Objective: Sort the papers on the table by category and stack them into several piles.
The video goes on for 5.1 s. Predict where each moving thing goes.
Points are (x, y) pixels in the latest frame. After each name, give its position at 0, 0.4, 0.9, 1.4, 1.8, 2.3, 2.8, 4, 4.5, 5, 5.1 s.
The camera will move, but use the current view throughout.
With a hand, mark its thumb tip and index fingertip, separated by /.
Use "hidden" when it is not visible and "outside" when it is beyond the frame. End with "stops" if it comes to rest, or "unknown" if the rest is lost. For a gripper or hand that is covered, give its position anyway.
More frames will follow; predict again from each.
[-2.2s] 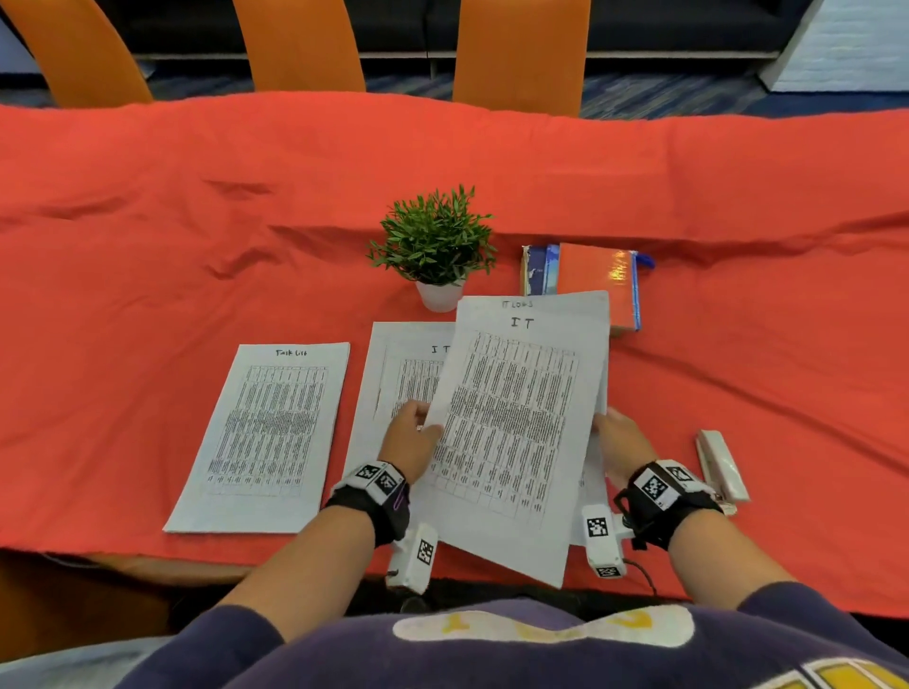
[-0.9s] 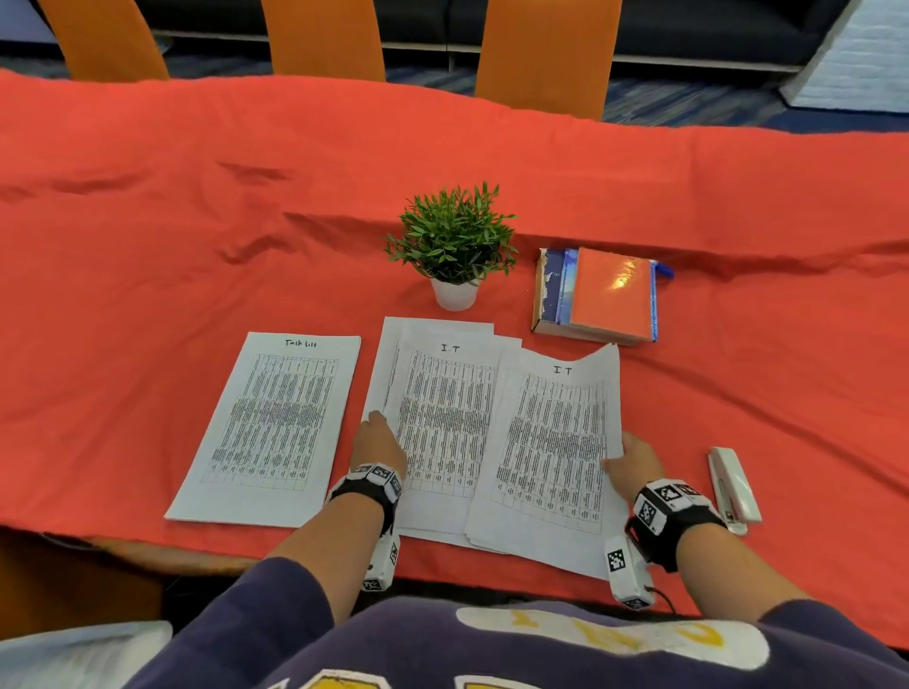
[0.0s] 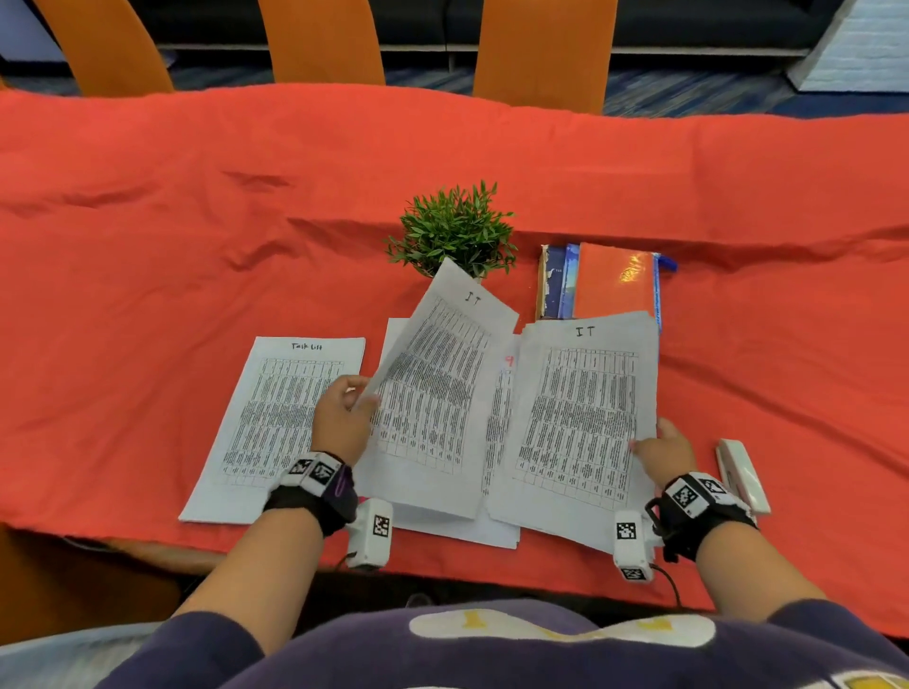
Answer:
thick stack of printed papers: (579, 429) (589, 419) (540, 433) (578, 429) (572, 429) (577, 430) (579, 431) (545, 432) (547, 428) (569, 433) (570, 433)
printed sheet headed IT: (435, 391) (483, 400) (521, 423) (575, 423) (567, 422) (573, 423) (575, 424) hidden hidden hidden hidden
printed sheet headed IT Log: (497, 433) (497, 433) (497, 433) (497, 433) (425, 426) (437, 443) (436, 433) (520, 404) (543, 416) (562, 422) (563, 421)
printed sheet headed Task list: hidden hidden hidden hidden hidden (409, 392) (409, 392) (409, 392) (419, 412) (425, 418) (426, 417)
left hand: (373, 394)/(373, 388) (424, 415)/(415, 399) (464, 438)/(450, 426) (407, 455)/(381, 434) (379, 450)/(382, 433) (398, 444)/(406, 445) (388, 438)/(386, 427) (441, 420)/(442, 421) (433, 421)/(414, 404) (371, 442)/(369, 436) (373, 435)/(373, 437)
right hand: (635, 445)/(634, 423) (608, 439)/(605, 415) (575, 424)/(574, 417) (626, 452)/(621, 428) (617, 445)/(617, 425) (623, 449)/(620, 425) (626, 452)/(624, 429) (597, 439)/(586, 417) (595, 452)/(589, 426) (618, 454)/(611, 432) (616, 454)/(610, 431)

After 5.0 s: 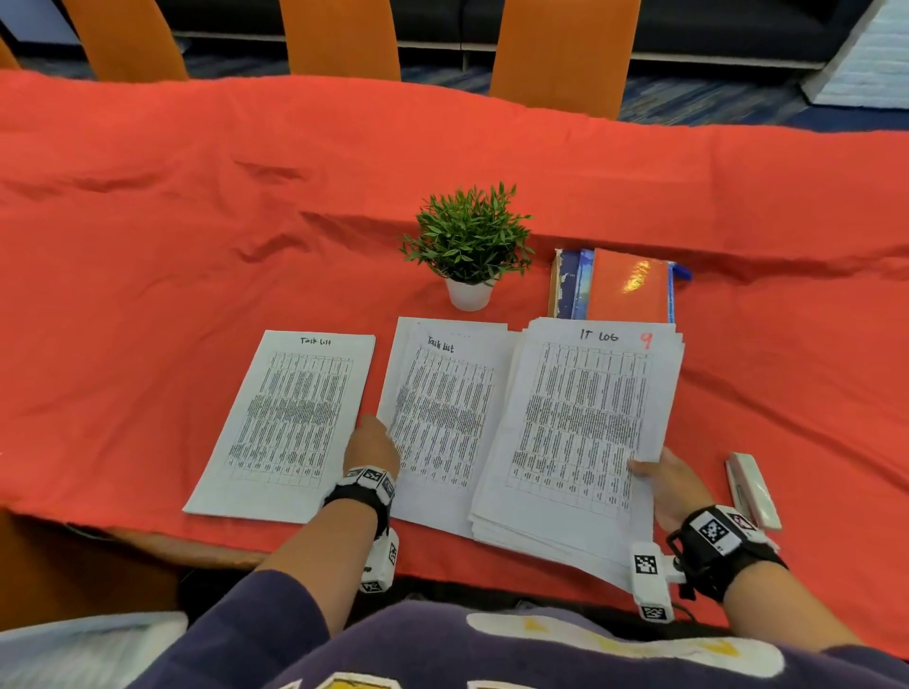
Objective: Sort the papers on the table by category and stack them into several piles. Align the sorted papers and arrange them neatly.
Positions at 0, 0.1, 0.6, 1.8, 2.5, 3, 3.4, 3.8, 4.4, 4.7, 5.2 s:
thick stack of printed papers: (579, 440) (580, 440) (602, 428) (537, 437) (577, 429) (578, 423) (616, 404) (562, 417) (580, 418) (618, 418) (613, 418)
printed sheet headed IT Log: (579, 430) (580, 430) (603, 421) hidden hidden hidden hidden hidden hidden hidden hidden
printed sheet headed Task list: (440, 420) (441, 420) (434, 389) (531, 424) (570, 421) (573, 412) (622, 394) hidden hidden hidden hidden
printed sheet headed Task list: hidden hidden (511, 404) (511, 404) (459, 404) (457, 394) (442, 354) (525, 408) (563, 407) (600, 406) (598, 406)
printed sheet headed Task list: hidden hidden hidden hidden (437, 373) (437, 373) (437, 373) (437, 373) (437, 373) (437, 373) (465, 376)
left hand: (379, 441)/(377, 435) (382, 434)/(381, 436) (371, 420)/(365, 411) (467, 439)/(458, 416) (414, 432)/(418, 435) (414, 413)/(410, 410) (383, 374)/(388, 373) (464, 415)/(451, 392) (439, 430)/(424, 409) (406, 439)/(374, 414) (379, 402)/(384, 399)
right hand: (628, 464)/(622, 441) (627, 463)/(621, 440) (651, 462)/(646, 436) (588, 428)/(582, 423) (625, 451)/(614, 424) (626, 441)/(622, 419) (660, 432)/(655, 408) (610, 433)/(596, 411) (627, 449)/(625, 427) (665, 455)/(670, 438) (671, 451)/(670, 431)

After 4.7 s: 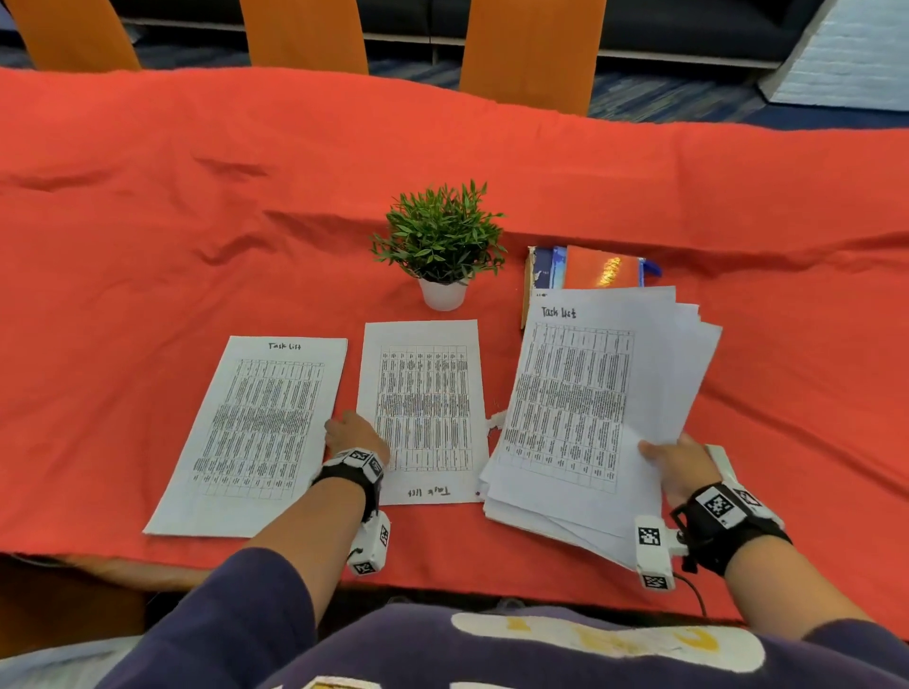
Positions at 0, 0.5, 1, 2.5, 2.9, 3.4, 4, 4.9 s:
thick stack of printed papers: (594, 415) (589, 415) (524, 421) (555, 398) (551, 401) (537, 366) (562, 381) (544, 429)
printed sheet headed Task list: (422, 412) (410, 389) (488, 425) (540, 409) (537, 409) (531, 374) (557, 382) (540, 430)
left hand: (381, 445)/(347, 420) (351, 409)/(357, 405) (428, 436)/(431, 427) (509, 387)/(498, 375) (500, 389)/(489, 371) (487, 347)/(474, 327) (423, 383)/(416, 360) (463, 430)/(448, 403)
right hand: (640, 450)/(644, 433) (645, 446)/(644, 426) (593, 441)/(583, 425) (578, 392)/(588, 363) (573, 408)/(580, 385) (586, 417)/(587, 403) (658, 405)/(662, 385) (625, 446)/(620, 414)

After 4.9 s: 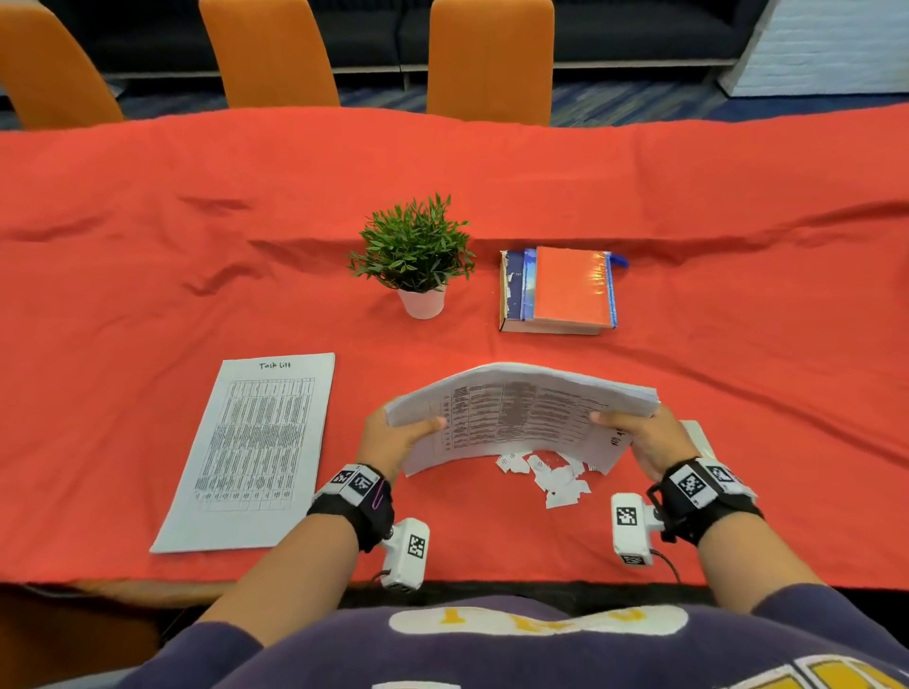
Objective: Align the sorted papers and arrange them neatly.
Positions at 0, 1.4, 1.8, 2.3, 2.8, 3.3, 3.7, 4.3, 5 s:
thick stack of printed papers: (518, 415) (439, 377) (432, 383) (269, 403) (265, 444) (272, 421) (457, 343) (560, 377) (547, 333)
printed sheet headed Task list: (518, 418) (437, 385) (430, 391) (269, 403) (265, 444) (272, 421) (457, 348) (561, 386) (548, 344)
left hand: (444, 423)/(428, 400) (369, 372)/(360, 356) (361, 423)/(362, 407) (208, 424)/(205, 416) (196, 465)/(187, 451) (206, 434)/(215, 433) (396, 361)/(398, 340) (511, 379)/(502, 361) (496, 311)/(482, 297)
right hand: (591, 422)/(590, 395) (471, 389)/(476, 369) (457, 427)/(465, 435) (298, 428)/(303, 422) (288, 462)/(319, 448) (314, 431)/(319, 421) (502, 380)/(502, 358) (587, 382)/(590, 365) (598, 368)/(600, 354)

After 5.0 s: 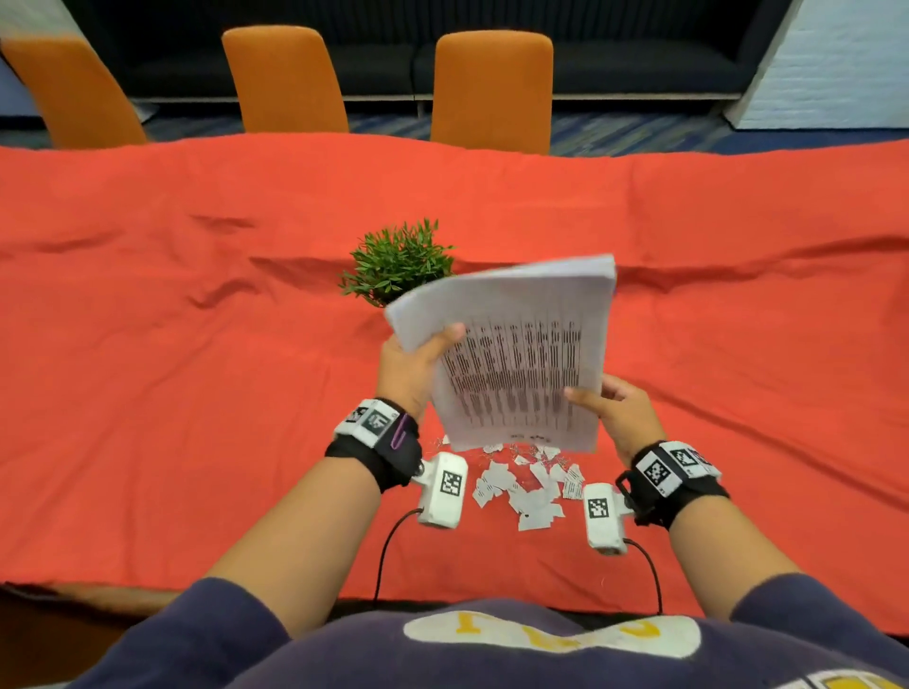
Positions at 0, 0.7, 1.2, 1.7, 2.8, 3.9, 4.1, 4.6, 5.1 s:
thick stack of printed papers: (514, 355) (525, 390) (513, 425) (517, 434) (523, 364) (513, 389) stops
printed sheet headed Task list: (514, 367) (525, 393) (513, 429) (517, 437) (523, 374) (510, 397) stops
left hand: (462, 333)/(450, 319) (411, 385)/(412, 363) (433, 430)/(424, 411) (437, 435)/(428, 414) (493, 344)/(470, 352) (450, 357)/(447, 349) (442, 356)/(442, 342) (447, 362)/(448, 336) (443, 371)/(453, 340)
right hand: (565, 392)/(568, 378) (613, 390)/(614, 379) (576, 438)/(582, 417) (581, 445)/(586, 419) (525, 343)/(532, 331) (544, 387)/(555, 362) (543, 387)/(554, 360) (540, 389)/(551, 356) (552, 397)/(555, 372)

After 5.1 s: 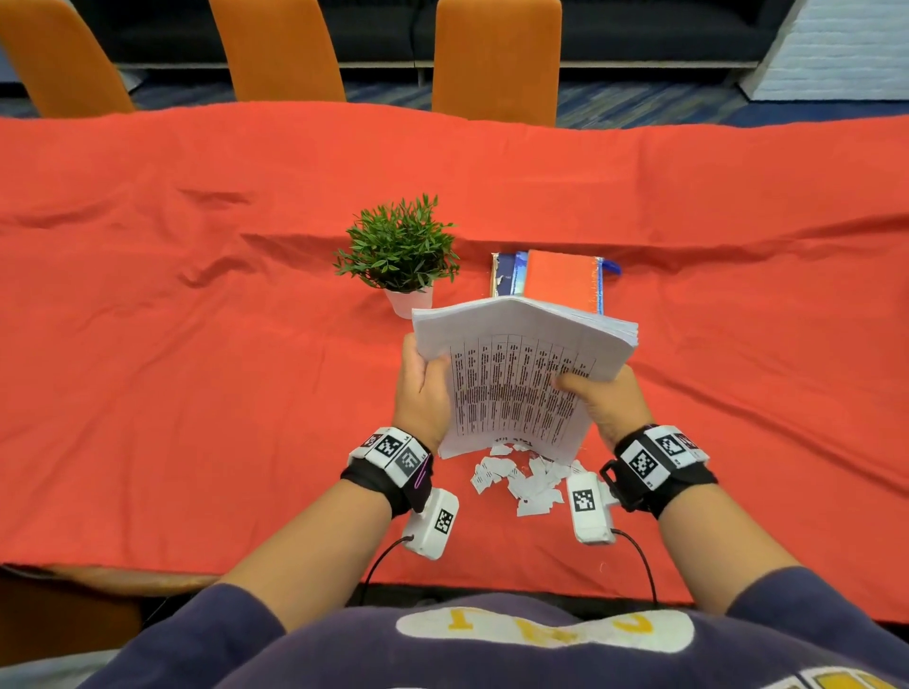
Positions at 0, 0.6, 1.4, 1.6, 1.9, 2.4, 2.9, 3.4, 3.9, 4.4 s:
thick stack of printed papers: (517, 378) (519, 365) (514, 325) (515, 389) (515, 412) (513, 427) (512, 417) (516, 410) (524, 362) (537, 373)
printed sheet headed Task list: (514, 386) (516, 373) (514, 328) (515, 390) (514, 417) (513, 430) (512, 420) (516, 412) (523, 381) (537, 381)
left hand: (441, 357)/(451, 325) (446, 328)/(448, 311) (364, 329)/(361, 316) (410, 360)/(407, 340) (413, 425)/(411, 397) (433, 440)/(423, 417) (432, 430)/(424, 404) (444, 417)/(433, 394) (489, 348)/(469, 346) (458, 330)/(463, 305)
right hand: (553, 384)/(557, 358) (554, 374)/(560, 355) (604, 366)/(597, 345) (601, 388)/(600, 370) (597, 431)/(600, 412) (580, 444)/(590, 420) (580, 444)/(588, 414) (582, 441)/(588, 414) (524, 344)/(524, 287) (581, 339)/(585, 321)

